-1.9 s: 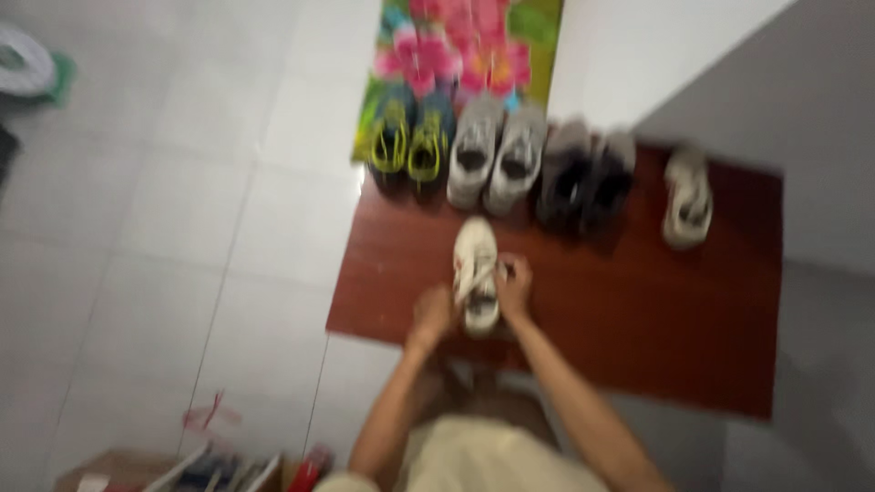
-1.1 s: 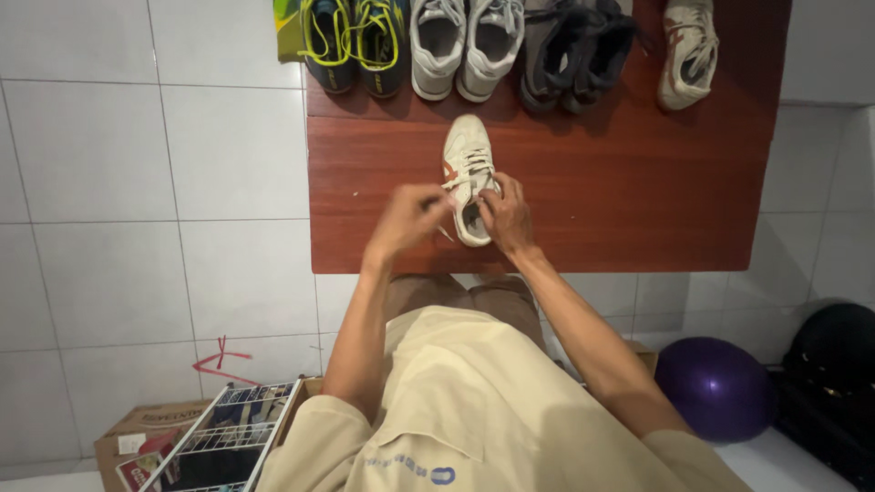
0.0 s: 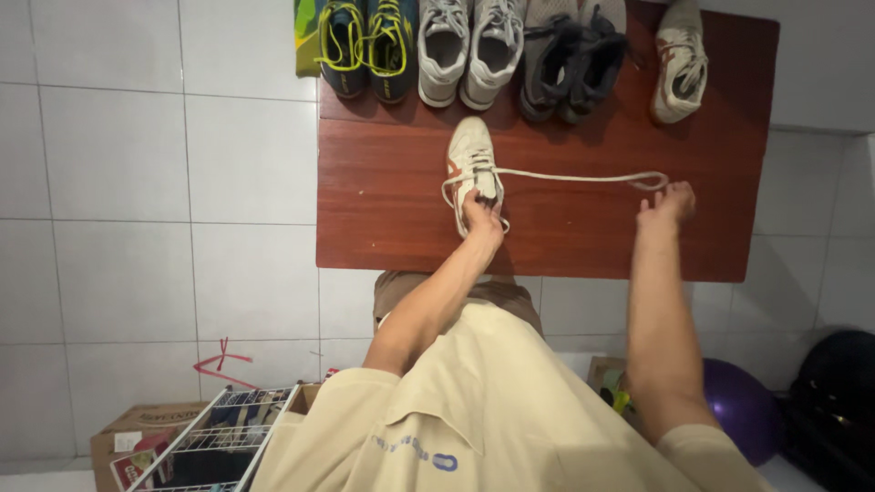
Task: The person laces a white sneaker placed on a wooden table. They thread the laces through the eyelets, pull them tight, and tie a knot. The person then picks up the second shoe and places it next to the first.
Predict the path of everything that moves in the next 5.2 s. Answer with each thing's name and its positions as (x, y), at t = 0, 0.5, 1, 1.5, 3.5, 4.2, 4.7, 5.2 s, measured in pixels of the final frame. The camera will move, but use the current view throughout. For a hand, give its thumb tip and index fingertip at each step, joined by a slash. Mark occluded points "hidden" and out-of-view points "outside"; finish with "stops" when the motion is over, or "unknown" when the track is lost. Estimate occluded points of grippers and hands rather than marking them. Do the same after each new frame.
white sneaker with orange stripes: (473, 171) (479, 165) (477, 167) (489, 175) (492, 180) (493, 178) (494, 183) (486, 186)
white shoelace: (503, 171) (500, 168) (492, 168) (505, 175) hidden (530, 174) (519, 180) (507, 175)
left hand: (474, 189)/(478, 185) (484, 183)/(482, 175) (491, 182)/(495, 187) (506, 190)/(509, 193) (486, 187)/(491, 189) stops
right hand: (678, 183)/(677, 174) (506, 184)/(508, 176) (500, 180)/(496, 169) (476, 161)/(480, 160) unknown

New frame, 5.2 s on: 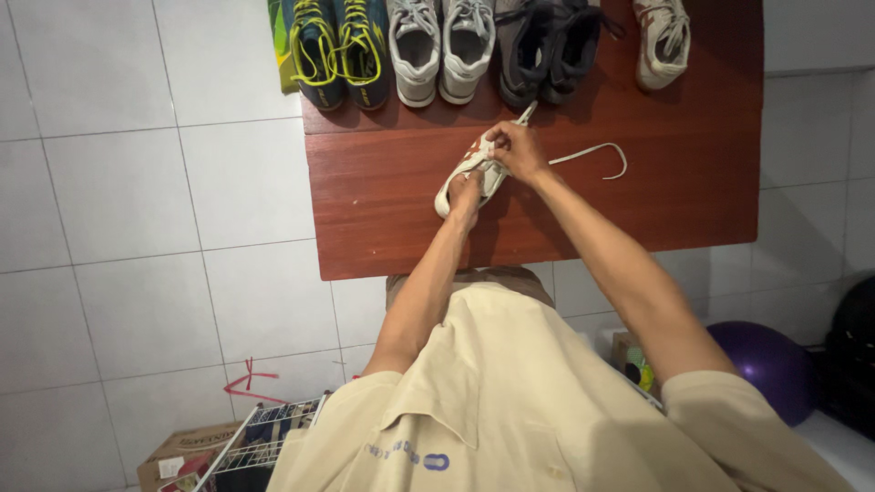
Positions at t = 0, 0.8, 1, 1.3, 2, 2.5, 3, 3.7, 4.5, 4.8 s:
white sneaker with orange stripes: (476, 169) (480, 169) (478, 167) (480, 160) (480, 158) (481, 163) (485, 170) (473, 155) (480, 157) (471, 141)
white shoelace: (492, 156) (491, 157) (490, 157) (494, 146) (496, 166) (495, 172) (501, 179) (488, 147) (493, 169) (486, 160)
left hand: (481, 172)/(484, 167) (484, 177)/(489, 171) (480, 172)/(486, 167) (471, 169)/(476, 160) (473, 168)/(473, 156) (471, 170)/(476, 162) (476, 176)/(479, 170) (465, 170)/(470, 162) (466, 167)/(462, 155) (463, 160)/(462, 147)
right hand: (489, 154)/(490, 140) (490, 161)/(485, 149) (491, 165)/(483, 156) (501, 160)/(504, 153) (520, 237)/(528, 245) (614, 352)/(612, 352) (680, 339)/(679, 346) (481, 159)/(484, 161) (499, 174)/(505, 185) (518, 178)/(517, 193)

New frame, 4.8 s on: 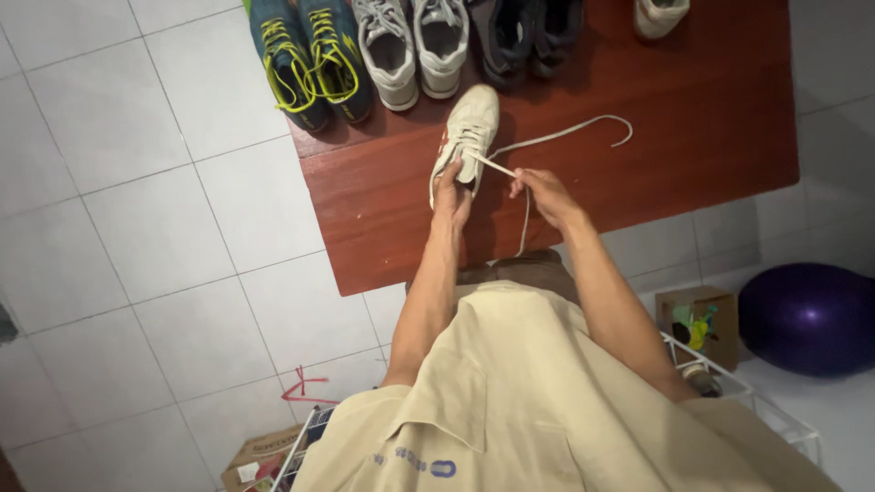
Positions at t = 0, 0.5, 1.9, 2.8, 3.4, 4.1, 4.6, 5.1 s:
white sneaker with orange stripes: (466, 139) (454, 141) (471, 135) (441, 141) (424, 144) (428, 139) stops
white shoelace: (483, 157) (474, 149) (476, 143) (462, 145) (459, 147) (452, 145) (442, 127) (454, 144)
left hand: (460, 160)/(459, 146) (446, 155)/(446, 145) (464, 164)/(460, 165) (428, 175)/(431, 175) (420, 152)/(417, 150) (427, 147)/(432, 153) (432, 148)/(438, 155) (434, 149)/(440, 157)
right hand: (519, 170)/(520, 187) (590, 192)/(591, 205) (652, 234)/(650, 244) (616, 139)/(606, 134) outside (448, 138)/(448, 139) (448, 136)/(452, 137) (445, 138)/(439, 128)

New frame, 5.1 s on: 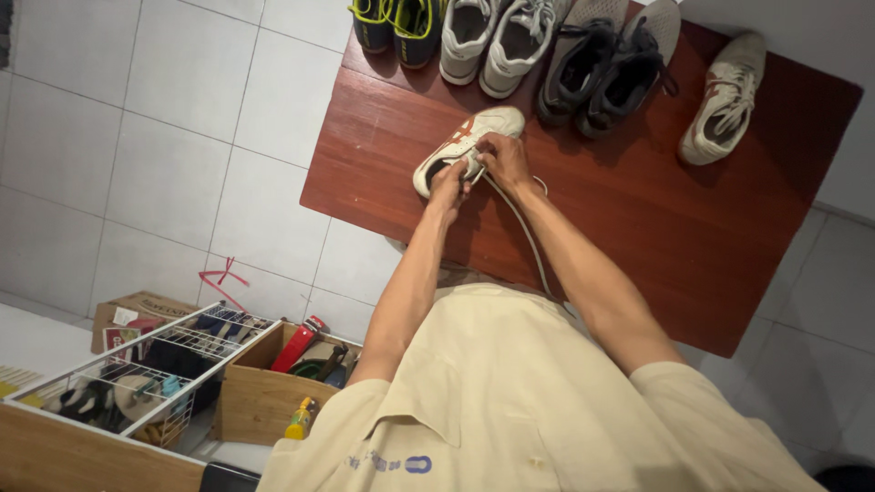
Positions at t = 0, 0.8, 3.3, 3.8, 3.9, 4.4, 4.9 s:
white shoelace: (484, 167) (479, 141) hidden (493, 152) (491, 153) (491, 160) (484, 167)
left hand: (465, 160)/(466, 171) (466, 164)/(469, 171) (501, 168)/(504, 176) (494, 196)/(489, 198) (491, 199)/(485, 200) (486, 219)/(481, 226) (472, 194)/(455, 180)

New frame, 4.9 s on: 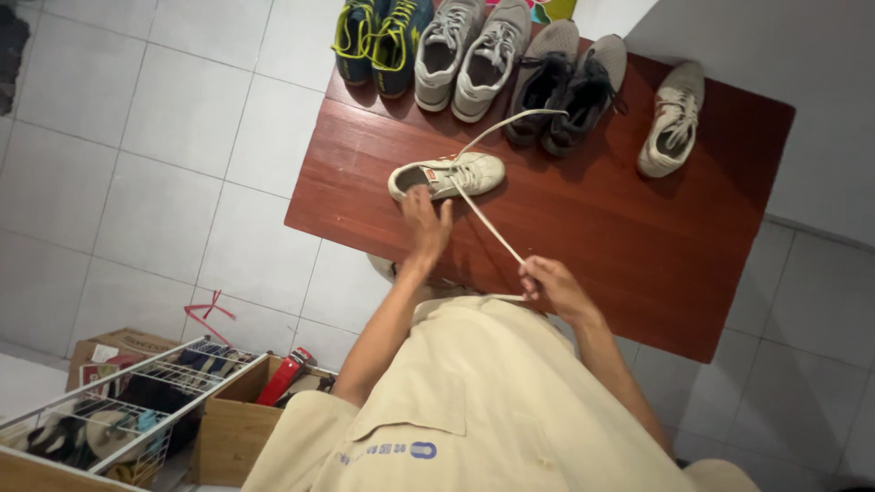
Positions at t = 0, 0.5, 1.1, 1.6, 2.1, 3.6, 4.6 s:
white sneaker with orange stripes: (448, 178) (457, 182) (495, 163) (592, 109) (614, 127) (510, 195) (508, 198)
white shoelace: (459, 178) (466, 181) (497, 171) (597, 126) (617, 142) (511, 190) (513, 189)
left hand: (449, 204)/(433, 191) (446, 172)/(433, 171) (477, 167)/(482, 165) (559, 162)/(576, 143) (564, 168)/(597, 151) (512, 213)/(497, 215) (510, 211)/(515, 206)
right hand: (526, 263)/(522, 276) (586, 326)/(581, 339) (685, 271)/(670, 267) (621, 171)/(628, 161) (625, 180)/(630, 171) (521, 212)/(530, 198) (517, 217)/(523, 203)

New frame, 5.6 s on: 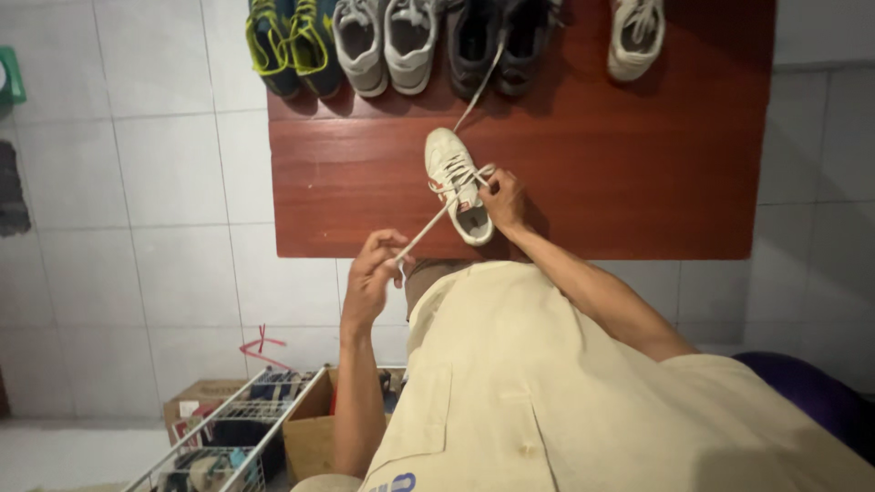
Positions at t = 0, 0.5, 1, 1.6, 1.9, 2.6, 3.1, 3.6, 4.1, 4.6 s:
white sneaker with orange stripes: (458, 184) (480, 160) (536, 176) (528, 171) stops
white shoelace: (459, 182) (480, 164) (539, 170) (531, 166) (529, 169) (516, 181) (526, 165) (536, 161) (523, 139) (546, 161)
left hand: (392, 262)/(404, 264) (381, 341)/(367, 354) (502, 169)/(498, 149) (519, 176)/(513, 159) (512, 170)/(509, 171) (472, 172)/(476, 185) (460, 171)/(463, 187) (410, 119)/(428, 131) (497, 35)/(513, 44) (563, 53)/(569, 54)
right hand: (486, 185)/(493, 185) (501, 177)/(510, 180) (550, 189)/(560, 188) (535, 195)/(540, 189) (532, 194)/(540, 191) (558, 198)/(555, 201) (566, 210)/(558, 218) (787, 191)/(793, 187) (525, 157)/(520, 133) (537, 99)/(530, 103)

